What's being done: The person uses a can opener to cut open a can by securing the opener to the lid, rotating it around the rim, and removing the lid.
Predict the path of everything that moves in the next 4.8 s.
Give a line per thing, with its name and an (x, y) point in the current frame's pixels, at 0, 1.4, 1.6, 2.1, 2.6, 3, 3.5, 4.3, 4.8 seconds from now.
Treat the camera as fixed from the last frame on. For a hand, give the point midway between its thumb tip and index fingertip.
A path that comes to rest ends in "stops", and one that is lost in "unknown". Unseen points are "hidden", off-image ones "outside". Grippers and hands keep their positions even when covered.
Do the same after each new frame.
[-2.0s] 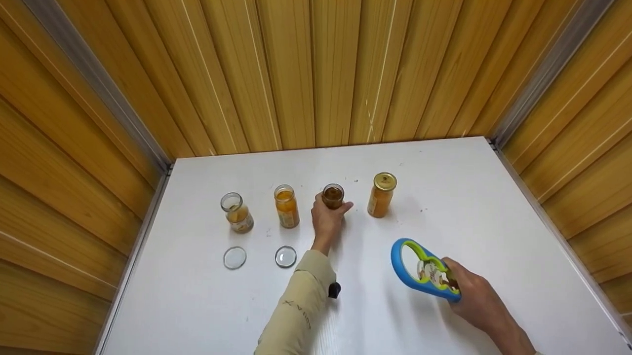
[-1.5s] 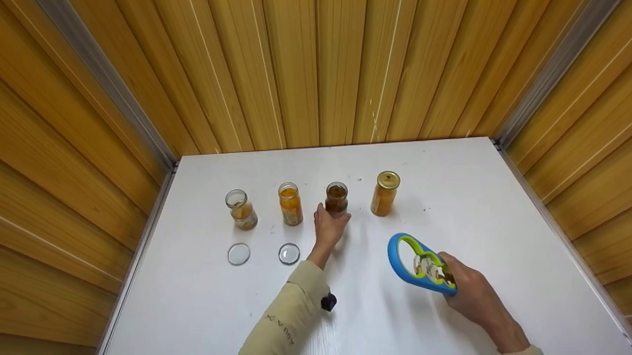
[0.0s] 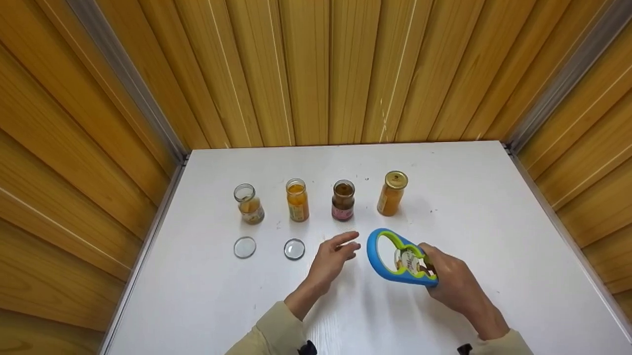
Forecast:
blue and green jar opener: (402, 259) (364, 277) (360, 281) (356, 287) (356, 288) (355, 289) (357, 289) (372, 277) (387, 268)
white printed jar lid: (410, 261) (371, 278) (368, 282) (365, 287) (365, 288) (364, 289) (362, 290) (350, 275) (340, 264)
left hand: (362, 241) (363, 268) (363, 274) (367, 282) (368, 284) (369, 284) (368, 285) (359, 272) (349, 258)
right hand: (424, 266) (386, 280) (383, 283) (380, 286) (380, 287) (379, 287) (380, 286) (393, 281) (410, 274)

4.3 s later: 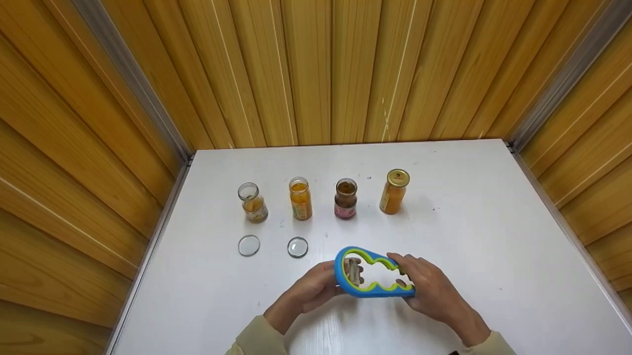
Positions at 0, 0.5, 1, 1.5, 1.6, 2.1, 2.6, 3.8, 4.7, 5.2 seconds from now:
blue and green jar opener: (374, 274) (390, 265) (411, 257) (424, 255) (426, 254) (435, 254) (439, 252) (453, 249) (466, 243) (470, 243)
white printed jar lid: (353, 271) (343, 261) (339, 248) (345, 241) (347, 243) (351, 240) (352, 241) (349, 244) (346, 243) (344, 242)
left hand: (362, 269) (351, 255) (348, 243) (358, 241) (360, 242) (363, 243) (362, 243) (361, 246) (380, 209) (388, 196)
right hand: (395, 277) (412, 271) (435, 267) (449, 267) (451, 267) (460, 267) (464, 266) (478, 265) (491, 260) (496, 260)

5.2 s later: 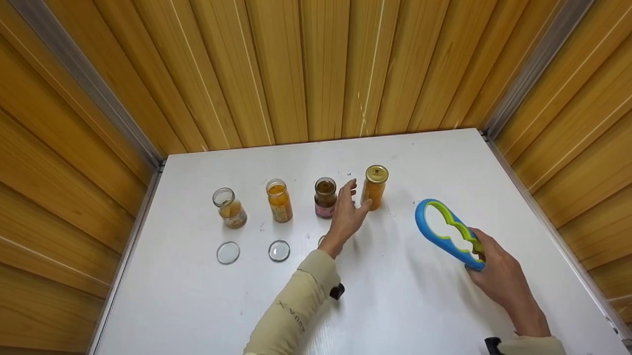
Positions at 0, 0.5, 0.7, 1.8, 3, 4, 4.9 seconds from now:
blue and green jar opener: (450, 235) (454, 236) (453, 236) (452, 235) (394, 241) (359, 252) (358, 251)
tall glass jar of orange preserves: (374, 188) (374, 187) (374, 188) (373, 200) (364, 264) stops
gold jar lid: (376, 174) (376, 174) (376, 174) (375, 186) (368, 253) stops
left hand: (368, 193) (377, 184) (381, 182) (385, 195) (381, 256) stops
right hand: (475, 250) (478, 252) (478, 252) (477, 252) (423, 253) (394, 263) (400, 267)

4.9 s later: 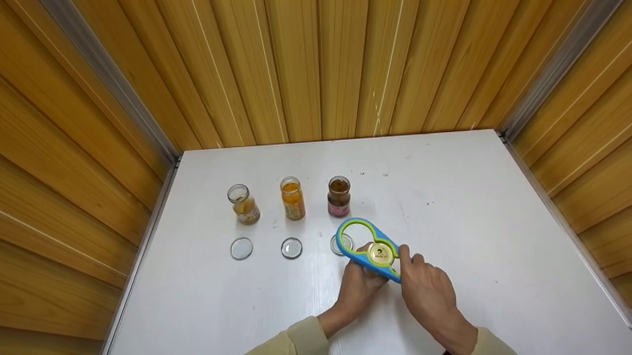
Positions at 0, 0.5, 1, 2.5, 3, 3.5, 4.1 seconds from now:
blue and green jar opener: (371, 251) (373, 254) (377, 259) (381, 264) (383, 270) (388, 277) (394, 278)
tall glass jar of orange preserves: (377, 268) (378, 270) (380, 274) (386, 278) (388, 283) (392, 287) (393, 288)
gold jar lid: (381, 254) (382, 257) (385, 263) (391, 268) (393, 273) (396, 277) (403, 277)
left hand: (392, 261) (393, 265) (396, 270) (402, 277) (405, 285) (405, 292) (405, 297)
right hand: (414, 269) (414, 279) (418, 284) (424, 289) (426, 281) stops

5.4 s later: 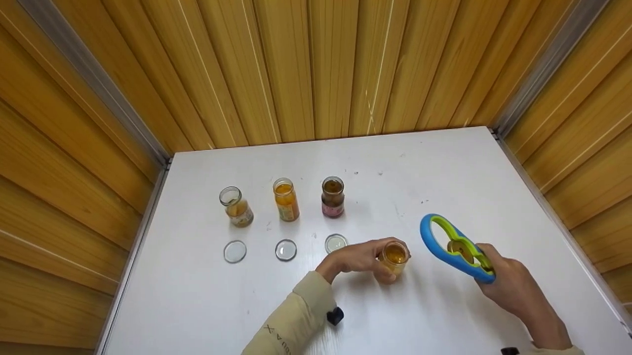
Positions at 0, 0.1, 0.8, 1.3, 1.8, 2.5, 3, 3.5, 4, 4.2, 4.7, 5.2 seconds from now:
blue and green jar opener: (457, 249) (458, 250) (464, 251) (463, 249) (463, 247) (467, 247) (467, 247) (470, 248) (466, 246) (464, 245) (455, 244) (451, 243)
tall glass jar of orange preserves: (391, 262) (392, 259) (393, 231) (388, 209) (382, 196) (377, 188) (377, 188) (377, 189) stops
left hand: (407, 270) (407, 266) (408, 233) (403, 207) (394, 195) (387, 186) (387, 186) (382, 190) (376, 198) (376, 203) (376, 212) (376, 216)

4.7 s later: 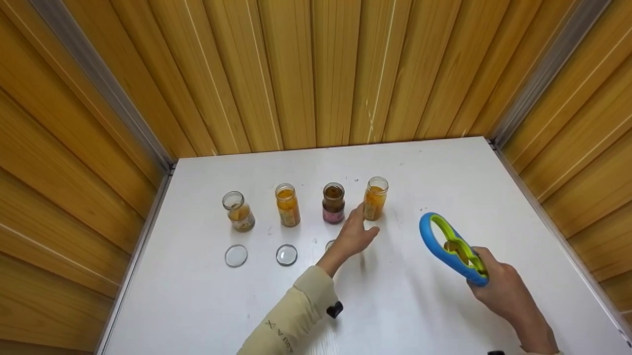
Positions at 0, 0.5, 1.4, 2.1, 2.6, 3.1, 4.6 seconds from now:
blue and green jar opener: (453, 249) (449, 248) (439, 249) (430, 252) (418, 257) (402, 264) (368, 288)
gold jar lid: (455, 251) (451, 249) (442, 250) (434, 253) (422, 259) (407, 265) (376, 288)
left hand: (376, 218) (376, 222) (370, 233) (370, 248) (372, 257) (378, 262) (377, 282)
right hand: (474, 268) (470, 266) (460, 266) (451, 268) (440, 273) (423, 276) (396, 295)

